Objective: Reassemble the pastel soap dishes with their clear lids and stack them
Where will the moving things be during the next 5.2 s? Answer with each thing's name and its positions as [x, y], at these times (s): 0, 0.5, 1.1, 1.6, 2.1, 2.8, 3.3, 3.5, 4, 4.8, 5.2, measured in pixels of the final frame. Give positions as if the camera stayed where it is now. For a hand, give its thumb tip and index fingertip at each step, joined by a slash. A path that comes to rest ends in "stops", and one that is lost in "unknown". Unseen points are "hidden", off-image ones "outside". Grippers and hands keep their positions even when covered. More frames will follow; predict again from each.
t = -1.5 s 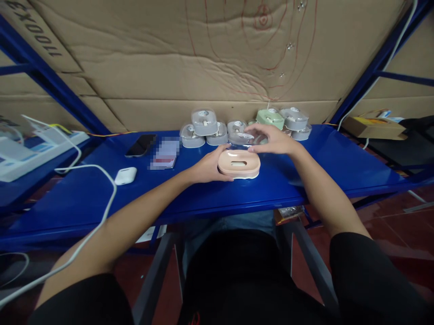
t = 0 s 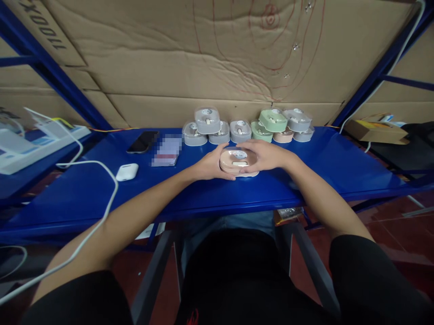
pink soap dish: [239, 163] [237, 162] [257, 111] [290, 107] [287, 106] [288, 104] [287, 105] [292, 107] stops
clear soap dish lid: [239, 157] [237, 157] [258, 105] [292, 101] [290, 101] [290, 99] [289, 99] [293, 100] stops
gray soap dish tray: [207, 122] [207, 122] [207, 122] [207, 122] [207, 122] [210, 120] [215, 121] [232, 146] [236, 161] [233, 163] [231, 159]
clear soap dish lid: [207, 116] [207, 116] [207, 116] [207, 116] [207, 116] [210, 115] [215, 115] [233, 141] [236, 155] [236, 152] [251, 135]
white soap dish base: hidden hidden hidden hidden hidden hidden hidden [238, 155] [244, 171] [238, 173] [234, 166]
left hand: [236, 181]/[232, 142] [235, 178]/[233, 148] [226, 152]/[218, 127] [229, 157]/[226, 138] [229, 159]/[227, 140] [215, 138]/[214, 114] [205, 137]/[212, 114] [216, 153]/[228, 134] [231, 178]/[233, 140] [227, 178]/[230, 139] [225, 171]/[232, 163]
right hand: [240, 174]/[231, 150] [246, 180]/[229, 148] [256, 127]/[264, 100] [284, 112]/[306, 98] [284, 113]/[304, 97] [290, 106]/[303, 95] [279, 108]/[280, 104] [246, 143]/[244, 125] [237, 175]/[228, 149] [236, 172]/[228, 142] [245, 151]/[250, 131]

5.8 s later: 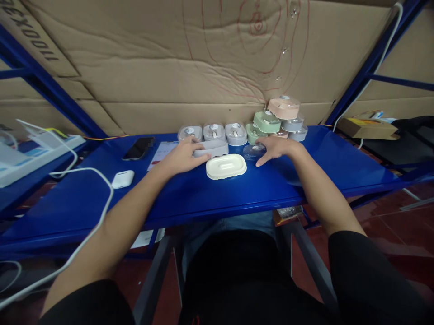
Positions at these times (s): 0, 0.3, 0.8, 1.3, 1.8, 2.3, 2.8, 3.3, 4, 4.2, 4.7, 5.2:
gray soap dish tray: [211, 148] [209, 151] [228, 161] [232, 164] [232, 164] [230, 164] [228, 165] [227, 164] [223, 165] stops
clear soap dish lid: [254, 152] [254, 152] [255, 139] [239, 148] [234, 156] [230, 160] [228, 160] [227, 161] [224, 161] stops
white soap dish base: [227, 166] [227, 166] [227, 166] [236, 174] [237, 175] [232, 177] hidden hidden hidden hidden hidden hidden
left hand: [212, 155]/[206, 154] [210, 163]/[203, 161] [226, 175]/[224, 164] [229, 179]/[226, 143] [230, 181]/[225, 145] [232, 184]/[225, 142] [232, 185]/[225, 141] [231, 184]/[225, 141] [226, 178]/[227, 150] stops
right hand: [256, 167]/[254, 146] [257, 169]/[253, 150] [245, 150]/[254, 136] [237, 167]/[232, 139] [238, 173]/[229, 147] [233, 179]/[222, 151] [229, 181]/[219, 151] stops

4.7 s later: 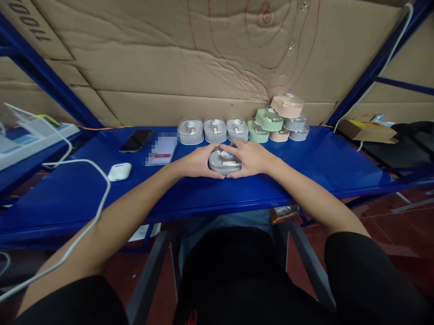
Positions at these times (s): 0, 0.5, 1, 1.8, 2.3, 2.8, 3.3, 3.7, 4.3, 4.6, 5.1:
gray soap dish tray: [224, 162] [225, 161] [220, 154] [205, 148] [202, 151] stops
clear soap dish lid: [224, 158] [225, 157] [219, 149] [205, 145] stops
gray soap dish tray: [237, 130] [237, 130] [235, 129] [245, 153] [244, 160] [244, 169] [246, 168] [239, 142] [211, 136] [225, 134] [246, 165]
clear soap dish lid: [237, 126] [237, 126] [235, 125] [243, 146] [243, 154] [248, 153] [255, 134] [265, 120] [258, 129] [263, 121] [263, 122]
white soap dish base: hidden hidden hidden [247, 166] [247, 172] [247, 181] [245, 172] stops
left hand: [225, 179]/[226, 149] [225, 178]/[225, 146] [218, 170]/[216, 141] [216, 159]/[195, 140] [229, 161]/[223, 141] [239, 189]/[234, 140] [239, 185]/[247, 171] [231, 162]/[233, 150] [215, 149]/[209, 142] [222, 151]/[220, 141] [239, 182]/[240, 168]
right hand: [227, 177]/[218, 146] [227, 177]/[217, 146] [234, 136]/[231, 127] [228, 146]/[241, 133] [245, 171]/[234, 140] [253, 175]/[232, 151] [255, 152]/[246, 128] [256, 130]/[257, 109] [252, 142]/[254, 123] [253, 134]/[258, 114] [251, 134]/[258, 110]

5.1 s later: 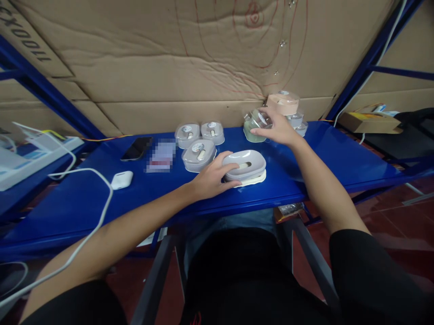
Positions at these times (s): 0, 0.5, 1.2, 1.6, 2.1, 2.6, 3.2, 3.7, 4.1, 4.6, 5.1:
gray soap dish tray: [199, 155] [199, 155] [199, 155] [199, 155] [204, 151] [219, 158] [227, 155] [227, 155] [227, 155] [227, 155] [230, 167]
clear soap dish lid: [199, 151] [199, 151] [199, 151] [199, 151] [204, 148] [218, 152] [227, 150] [227, 150] [227, 150] [227, 150] [230, 161]
gray soap dish tray: [244, 165] [246, 170] [240, 166] [241, 157] [243, 152] [244, 156] [254, 153] [254, 153] [254, 154] [254, 154] [252, 161]
clear soap dish lid: [260, 121] [252, 128] [239, 161] [240, 152] [242, 147] [244, 149] [254, 147] [254, 148] [254, 147] [252, 147] [251, 156]
white soap dish base: [250, 179] [248, 183] [248, 176] [247, 169] [246, 164] [246, 169] [255, 166] [256, 167] [256, 167] [256, 166] hidden
gray soap dish tray: [212, 133] [212, 133] [212, 133] [212, 133] [212, 133] [212, 133] [212, 133] [213, 137] [212, 137] [210, 138] [212, 145]
clear soap dish lid: [212, 128] [212, 128] [212, 128] [212, 128] [212, 128] [212, 128] [212, 128] [214, 132] [212, 132] [211, 132] [212, 138]
gray soap dish with clear lid: [187, 135] [187, 135] [187, 135] [187, 135] [187, 135] [187, 135] [187, 135] [192, 141] [187, 140] [182, 139] [182, 145]
left hand: [239, 183]/[239, 169] [240, 188]/[239, 155] [238, 181]/[227, 147] [228, 166]/[227, 144] [214, 161]/[199, 143] [221, 153]/[214, 145] [209, 145]/[210, 135] [211, 142]/[224, 131] unknown
right hand: [248, 134]/[254, 110] [247, 145]/[246, 119] [246, 180]/[225, 153] [238, 171]/[235, 143] [241, 163]/[250, 143] [245, 165]/[245, 143] [250, 146]/[258, 137] [245, 140]/[251, 136] [240, 155]/[248, 141] [240, 166]/[242, 137] [236, 181]/[230, 149]

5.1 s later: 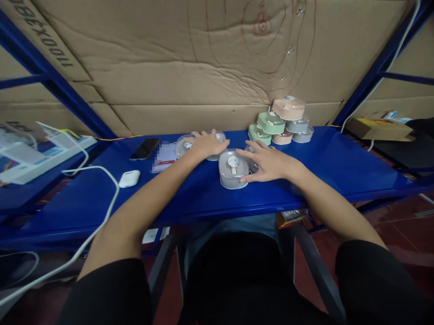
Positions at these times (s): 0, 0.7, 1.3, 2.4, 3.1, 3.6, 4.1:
gray soap dish tray: [233, 170] [246, 168] [212, 153] [216, 137] stops
clear soap dish lid: [233, 163] [246, 161] [212, 147] [216, 133] stops
gray soap dish tray: [256, 164] [269, 163] [235, 150] hidden [238, 135] stops
clear soap dish lid: [255, 160] [268, 158] hidden hidden [238, 131] stops
gray soap dish tray: [216, 147] [216, 177] [201, 192] [205, 193] [236, 173] [244, 167] [242, 172]
clear soap dish lid: [217, 141] [216, 170] [201, 184] [205, 185] [236, 166] [244, 161] [254, 147]
gray soap dish with clear lid: [187, 147] [171, 180] [146, 199] [151, 198] [200, 155] [196, 154] [195, 156]
left hand: [231, 141]/[214, 130] [229, 176]/[214, 155] [211, 192]/[196, 168] [216, 193]/[202, 170] [234, 172]/[235, 153] [221, 158]/[219, 149] [241, 189]/[236, 146]
right hand: [238, 184]/[234, 152] [251, 180]/[251, 153] [213, 161]/[218, 139] [220, 140]/[225, 123] [242, 184]/[230, 158] [250, 180]/[238, 153] [254, 164]/[246, 143]

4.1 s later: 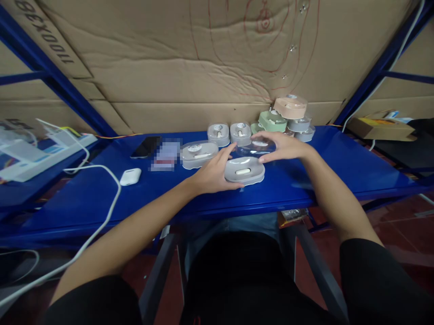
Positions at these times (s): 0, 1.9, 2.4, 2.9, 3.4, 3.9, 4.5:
gray soap dish tray: [244, 171] [223, 144] [236, 149] [244, 170] stops
clear soap dish lid: [256, 146] [265, 152] [266, 152] [264, 149] [262, 138] [243, 162] [241, 163]
white soap dish base: [248, 182] [243, 174] [243, 174] [243, 174] [248, 183] stops
left hand: [243, 188]/[238, 145] [226, 157]/[222, 148] [233, 164]/[232, 153] [239, 184]/[242, 165] [235, 186]/[239, 153] [238, 187]/[232, 145] [239, 185]/[230, 139]
right hand: [256, 163]/[248, 142] [268, 170]/[265, 151] [268, 170]/[264, 151] [263, 165]/[263, 147] [255, 159]/[255, 131] [243, 180]/[235, 152] [241, 182]/[231, 151]

